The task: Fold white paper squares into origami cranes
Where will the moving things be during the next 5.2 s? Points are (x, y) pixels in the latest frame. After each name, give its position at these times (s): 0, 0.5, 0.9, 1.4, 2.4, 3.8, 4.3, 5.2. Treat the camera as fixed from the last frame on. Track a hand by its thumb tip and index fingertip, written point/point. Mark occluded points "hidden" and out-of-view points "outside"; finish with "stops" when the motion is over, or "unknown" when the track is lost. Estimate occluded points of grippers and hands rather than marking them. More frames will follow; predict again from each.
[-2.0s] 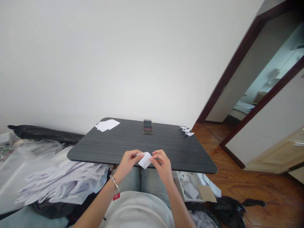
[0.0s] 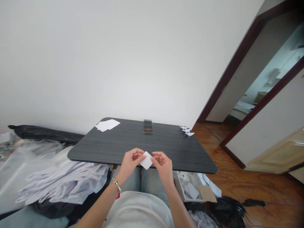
folded white paper square: (146, 161) (144, 162) (144, 163) (144, 162) (150, 155) (146, 161) (144, 162) (142, 163)
left hand: (146, 157)/(145, 155) (147, 156)/(145, 161) (146, 153)/(145, 157) (143, 151)/(143, 157) (144, 154)/(146, 157) (148, 158)/(146, 162) (147, 155)/(145, 160) (146, 152)/(144, 157)
right hand: (151, 158)/(152, 156) (149, 158)/(149, 163) (147, 160)/(149, 167) (142, 165)/(142, 168) (149, 158)/(146, 161) (151, 157)/(151, 161) (149, 160)/(148, 163) (148, 160)/(146, 165)

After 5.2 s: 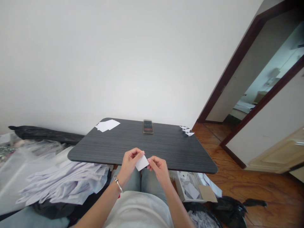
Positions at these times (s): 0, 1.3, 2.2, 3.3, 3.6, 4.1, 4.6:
folded white paper square: (142, 163) (147, 161) (148, 163) (145, 158) (145, 157) (146, 155) (148, 156)
right hand: (148, 160)/(146, 165) (151, 158)/(151, 163) (152, 157)/(151, 161) (151, 157)/(152, 163) (152, 157)/(152, 162) (152, 156)/(153, 155) (151, 158)/(151, 161)

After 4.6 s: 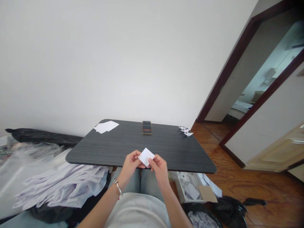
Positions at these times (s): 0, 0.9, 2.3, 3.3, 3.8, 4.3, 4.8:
left hand: (146, 157)/(144, 159) (146, 164)/(148, 157) (147, 164)/(145, 160) (145, 159)/(144, 160) (144, 158)/(144, 157) (146, 159)/(149, 159) (142, 159)/(147, 156)
right hand: (149, 159)/(149, 162) (152, 157)/(153, 156) (153, 158)/(153, 155) (155, 157)/(154, 159) (153, 159)/(152, 155) (153, 157)/(155, 156) (152, 160)/(152, 153)

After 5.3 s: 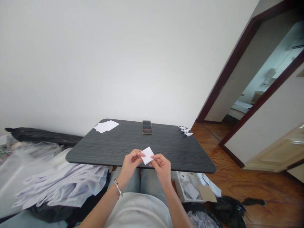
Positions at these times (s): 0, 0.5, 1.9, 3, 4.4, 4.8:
left hand: (145, 159)/(145, 157) (145, 160)/(145, 161) (144, 158)/(143, 160) (146, 157)/(142, 162) (144, 156)/(138, 157) (145, 157)/(141, 158)
right hand: (151, 159)/(151, 159) (149, 161)/(150, 159) (151, 161)/(152, 163) (150, 161)/(151, 164) (156, 157)/(155, 158) (149, 159)/(148, 164)

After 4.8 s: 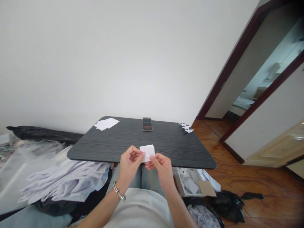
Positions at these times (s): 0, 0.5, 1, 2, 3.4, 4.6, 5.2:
left hand: (146, 154)/(141, 155) (144, 152)/(140, 154) (143, 151)/(139, 153) (145, 153)/(141, 155) (149, 158)/(141, 150) stops

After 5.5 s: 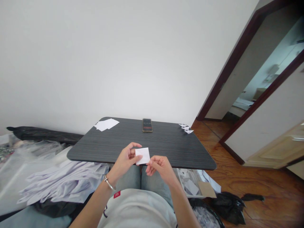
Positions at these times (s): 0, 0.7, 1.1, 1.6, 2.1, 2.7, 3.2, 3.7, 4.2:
folded white paper square: (143, 156) (145, 157) (147, 156) (147, 157) (148, 157) (149, 156) (145, 159) (147, 154) (147, 158)
left hand: (144, 156)/(141, 148) (144, 154)/(144, 150) (146, 156)/(143, 161) (147, 156)/(142, 161) (149, 160)/(147, 163) (148, 158)/(146, 165) (145, 155)/(144, 154) (148, 157)/(142, 160) (143, 151)/(145, 147)
right hand: (148, 160)/(147, 166) (148, 159)/(150, 166) (150, 159)/(152, 166) (149, 160)/(149, 166) (148, 159)/(146, 162) (148, 158)/(148, 162) (147, 160)/(147, 165) (149, 156)/(148, 159) (151, 156)/(150, 149)

